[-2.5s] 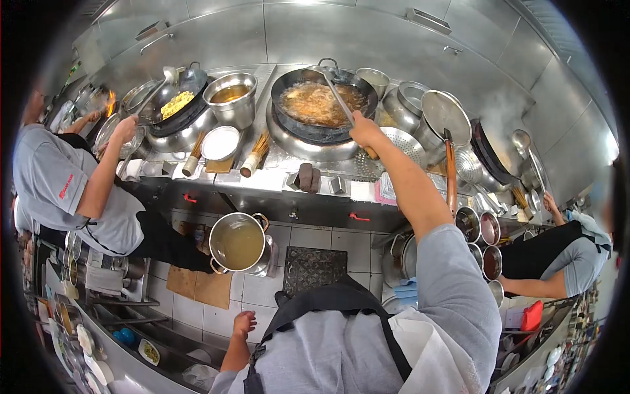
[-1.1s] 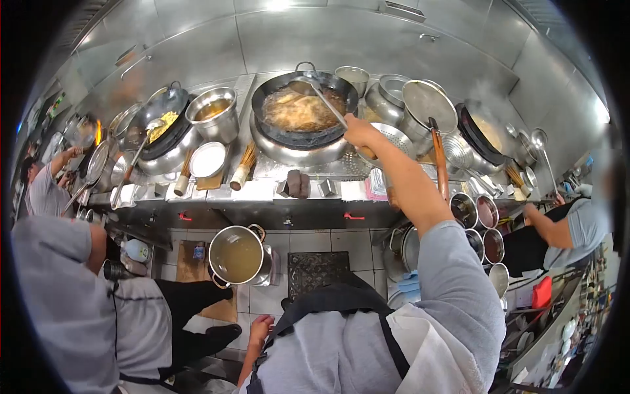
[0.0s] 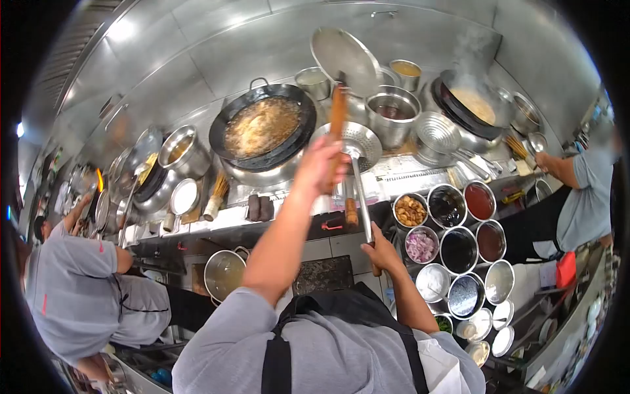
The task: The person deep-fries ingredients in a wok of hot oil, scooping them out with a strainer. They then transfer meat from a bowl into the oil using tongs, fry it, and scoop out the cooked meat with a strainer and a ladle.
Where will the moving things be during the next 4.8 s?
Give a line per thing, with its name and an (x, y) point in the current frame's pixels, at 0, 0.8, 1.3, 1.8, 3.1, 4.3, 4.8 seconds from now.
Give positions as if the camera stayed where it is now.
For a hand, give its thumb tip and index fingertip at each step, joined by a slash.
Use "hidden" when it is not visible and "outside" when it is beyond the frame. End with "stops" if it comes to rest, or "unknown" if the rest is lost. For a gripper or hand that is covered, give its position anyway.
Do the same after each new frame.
long steel ladle with wooden grip: (360, 197) (353, 193) (350, 192) (356, 193) (339, 86) (363, 83) (371, 73)
wire mesh strainer with wooden handle: (343, 77) (238, 139) (227, 147) stops
left hand: (338, 146)/(332, 137) (199, 201)/(202, 184) (178, 205)/(182, 186) (241, 261)/(231, 248) (248, 317)/(251, 319) (284, 333)/(281, 329) (284, 284)/(284, 282)
right hand: (364, 247)/(375, 222) (367, 249)/(374, 225) (366, 249)/(372, 223) (368, 244)/(377, 224) (342, 99)/(345, 99) (371, 90)/(375, 94) (367, 87)/(371, 89)

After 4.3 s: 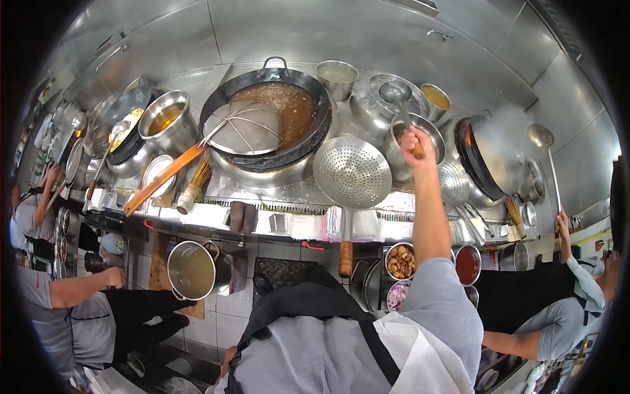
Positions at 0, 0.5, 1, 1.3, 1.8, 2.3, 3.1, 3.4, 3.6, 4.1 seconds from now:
long steel ladle with wooden grip: (405, 115) (415, 104) (410, 116) (413, 116) (400, 120) (393, 157) (381, 200) (372, 180) (317, 149) (346, 189)
wire mesh strainer with wooden handle: (222, 137) (222, 137) (222, 137) (222, 137) (222, 137) (222, 137) (222, 134) (226, 119) (222, 102) (241, 128)
left hand: (246, 345)/(243, 338) (254, 299)/(253, 294) (247, 333)/(246, 332) (248, 313)/(249, 314) (247, 317)/(252, 318) (235, 318)/(237, 315) (149, 205)/(143, 186) (155, 184)/(155, 172) (153, 174)/(153, 171) (173, 202)/(168, 190)
right hand: (411, 127)/(413, 133) (405, 118)/(408, 122) (417, 133)/(420, 140) (421, 143)/(421, 148) (409, 158)/(411, 157) (385, 215)/(394, 204) (353, 278)/(363, 269) (346, 255)/(355, 242) (285, 220)/(299, 205) (318, 277)/(334, 253)

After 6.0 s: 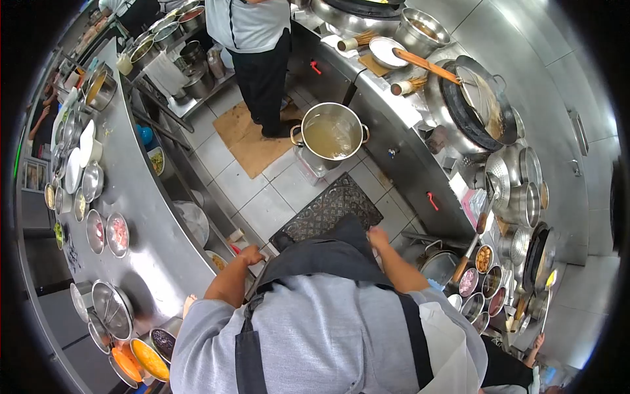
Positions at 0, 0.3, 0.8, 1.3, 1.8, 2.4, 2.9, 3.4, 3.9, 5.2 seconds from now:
metal tongs: hidden (367, 148) (366, 140) (367, 148) (367, 157) (364, 139) (331, 127) (379, 170) (502, 174) (559, 103)
steel bowl of floured raw meat: (117, 234) (117, 234) (117, 234) (117, 234) (117, 234) (116, 234) (166, 164) (336, 115) (461, 129) (473, 119)
left hand: (266, 257)/(260, 248) (266, 243)/(259, 240) (294, 257)/(296, 260) (233, 255)/(227, 257) (199, 308)/(199, 317) (125, 247)/(131, 247) (169, 184)/(168, 181) (323, 145)/(323, 139) (444, 143)/(444, 138) (465, 127)/(464, 121)
right hand: (368, 234)/(371, 232) (366, 157)/(373, 149) (363, 130)/(363, 127) (363, 145)/(363, 143) (359, 145)/(359, 141) (365, 129)/(369, 129) (325, 168)/(323, 162) (400, 204)/(409, 185) (516, 203)/(522, 183) (556, 121)/(561, 123)

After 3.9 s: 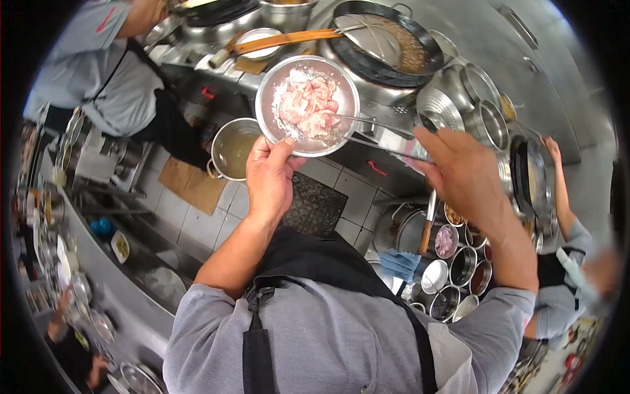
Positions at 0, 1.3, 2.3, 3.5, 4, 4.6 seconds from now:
metal tongs: (384, 136) outside (416, 37) (436, 13) (384, 30) (437, 24)
steel bowl of floured raw meat: (307, 105) (340, 74) (360, 34) (335, 59) (337, 26) (355, 47)
left hand: (285, 139)/(287, 131) (324, 94)/(323, 86) (345, 48)/(345, 49) (317, 74)/(321, 72) (325, 47)/(323, 53) (340, 63)/(342, 60)
right hand: (426, 166)/(424, 135) (473, 18)/(482, 19) (450, 55)/(451, 38) (442, 27)/(456, 29) (424, 49)/(426, 30) (459, 42)/(463, 34)

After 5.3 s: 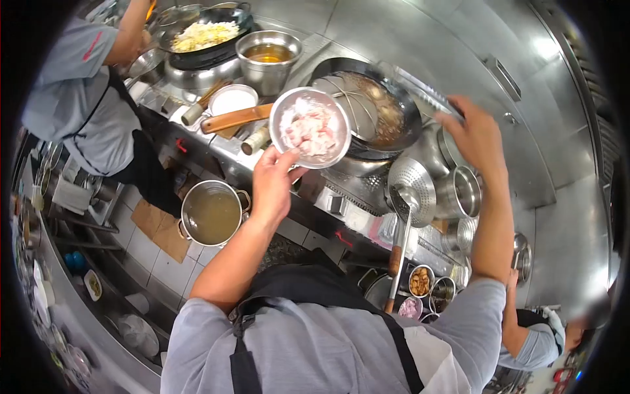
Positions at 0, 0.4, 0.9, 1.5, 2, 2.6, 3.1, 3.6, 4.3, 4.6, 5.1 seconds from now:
metal tongs: (425, 92) (384, 141) (419, 114) (369, 117) (391, 120) (399, 99) (359, 107) (422, 99) (389, 94) (338, 109) (382, 113)
steel bowl of floured raw meat: (310, 127) (332, 121) (335, 138) (295, 109) (320, 120) (326, 139) (290, 112) (310, 123) (266, 110) (268, 111) (310, 126)
left hand: (295, 149)/(295, 151) (315, 144)/(311, 152) (319, 154)/(320, 155) (286, 139)/(283, 149) (307, 144)/(304, 154) (309, 159)/(308, 159) (279, 144)/(275, 153) (296, 144)/(293, 153) (256, 140)/(254, 152) (257, 142)/(255, 152) (296, 147)/(295, 150)
right hand: (441, 117)/(451, 102) (423, 165)/(427, 141) (437, 129)/(443, 121) (409, 138)/(417, 114) (418, 140)/(424, 120) (414, 107)/(421, 103) (395, 126)/(403, 105) (447, 123)/(451, 108) (408, 118)/(416, 97) (374, 130)/(378, 107) (410, 138)/(416, 119)

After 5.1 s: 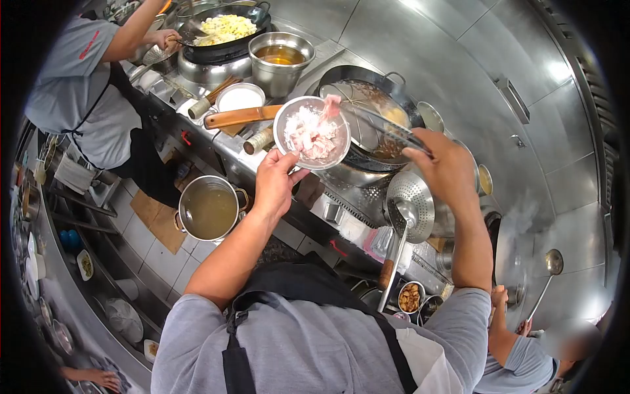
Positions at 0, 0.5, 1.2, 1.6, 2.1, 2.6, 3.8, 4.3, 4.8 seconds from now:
metal tongs: (384, 125) (414, 137) (364, 121) (416, 123) (395, 119) (412, 111) (343, 124) (438, 89) (413, 84)
steel bowl of floured raw meat: (311, 132) (315, 145) (290, 116) (292, 139) (279, 121) (295, 133) (269, 118) (339, 141) (284, 138)
left hand: (295, 152)/(294, 154) (294, 163)/(294, 167) (275, 145)/(270, 155) (273, 161)/(271, 169) (265, 150)/(261, 160) (277, 155)/(277, 161) (257, 144)/(254, 154) (319, 157)/(320, 157) (268, 161)/(267, 164)
right hand: (410, 153)/(418, 135) (430, 147)/(438, 141) (397, 144)/(405, 122) (432, 138)/(440, 130) (410, 141)/(418, 121) (434, 136)/(443, 121) (380, 146)/(386, 125) (453, 109)/(460, 102) (420, 101)/(432, 98)

